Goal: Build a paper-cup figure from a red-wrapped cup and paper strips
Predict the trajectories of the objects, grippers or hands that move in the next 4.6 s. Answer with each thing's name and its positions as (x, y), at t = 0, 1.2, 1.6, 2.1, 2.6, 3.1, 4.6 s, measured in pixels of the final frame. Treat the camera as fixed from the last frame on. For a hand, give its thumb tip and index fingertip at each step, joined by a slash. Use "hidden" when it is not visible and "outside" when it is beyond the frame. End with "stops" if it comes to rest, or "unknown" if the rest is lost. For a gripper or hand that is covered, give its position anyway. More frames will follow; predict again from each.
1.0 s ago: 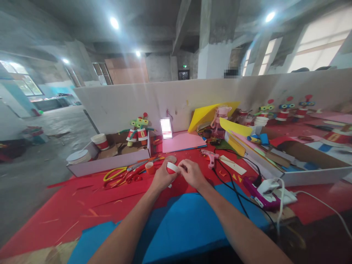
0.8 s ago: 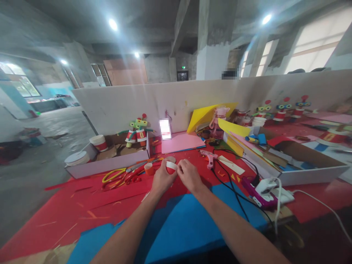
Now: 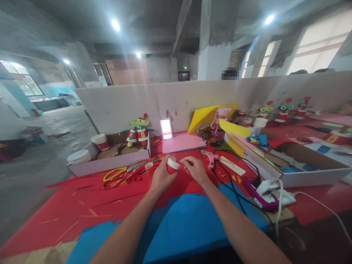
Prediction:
left hand: (177, 171)/(172, 157) (174, 174)/(173, 161) (174, 163)/(174, 161) (172, 162)/(168, 155) (175, 164)/(175, 162) stops
right hand: (182, 161)/(181, 163) (181, 165)/(179, 168) (177, 168)/(177, 170) (179, 162)/(182, 170) (181, 161)/(180, 171) (179, 162)/(180, 165) (180, 162)/(182, 170)

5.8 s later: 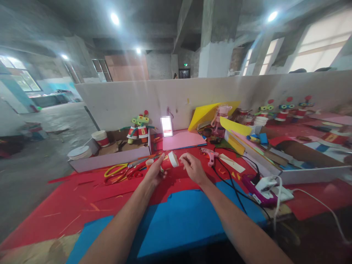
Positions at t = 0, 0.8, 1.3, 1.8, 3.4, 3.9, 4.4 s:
red-wrapped paper cup with white bands: (169, 161) (170, 162) (169, 157) (174, 160) (170, 163) (177, 160) (174, 163)

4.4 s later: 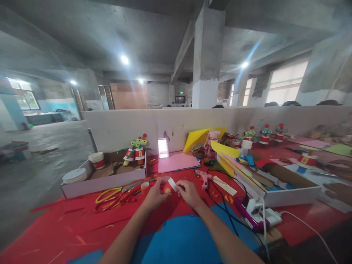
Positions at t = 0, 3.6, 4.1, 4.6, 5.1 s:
left hand: (167, 193)/(165, 186) (150, 170)/(154, 170) (169, 197)/(164, 184) (165, 197)/(167, 183) (167, 195)/(168, 180)
right hand: (174, 187)/(173, 191) (188, 171)/(180, 171) (178, 182)/(174, 188) (174, 184)/(174, 193) (175, 185)/(174, 188)

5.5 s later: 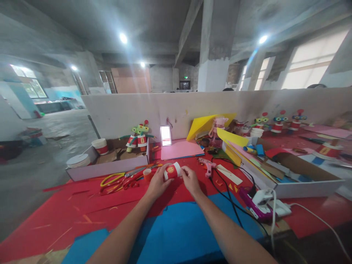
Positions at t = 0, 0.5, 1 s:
left hand: (170, 178)/(171, 165) (170, 172)/(166, 162) (168, 168)/(166, 166)

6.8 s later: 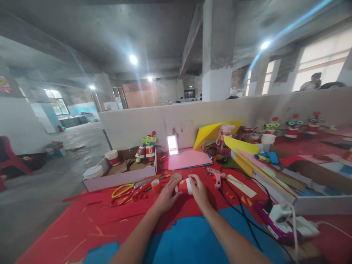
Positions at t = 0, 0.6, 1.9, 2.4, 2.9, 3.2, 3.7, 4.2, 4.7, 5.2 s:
right hand: (190, 178)/(188, 177) (190, 178)/(190, 176) (186, 180)/(186, 188) (188, 179)/(186, 186) stops

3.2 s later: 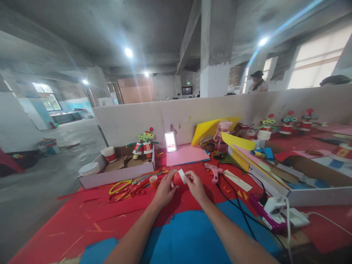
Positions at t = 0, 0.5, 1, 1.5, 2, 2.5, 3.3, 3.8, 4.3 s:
right hand: (185, 176)/(184, 179) (184, 177)/(185, 181) (184, 176)/(185, 181) (186, 174)/(185, 179) (187, 176)/(185, 180) (186, 177)/(185, 182) (179, 183)/(179, 168) (183, 176)/(184, 178) (185, 176)/(184, 178)

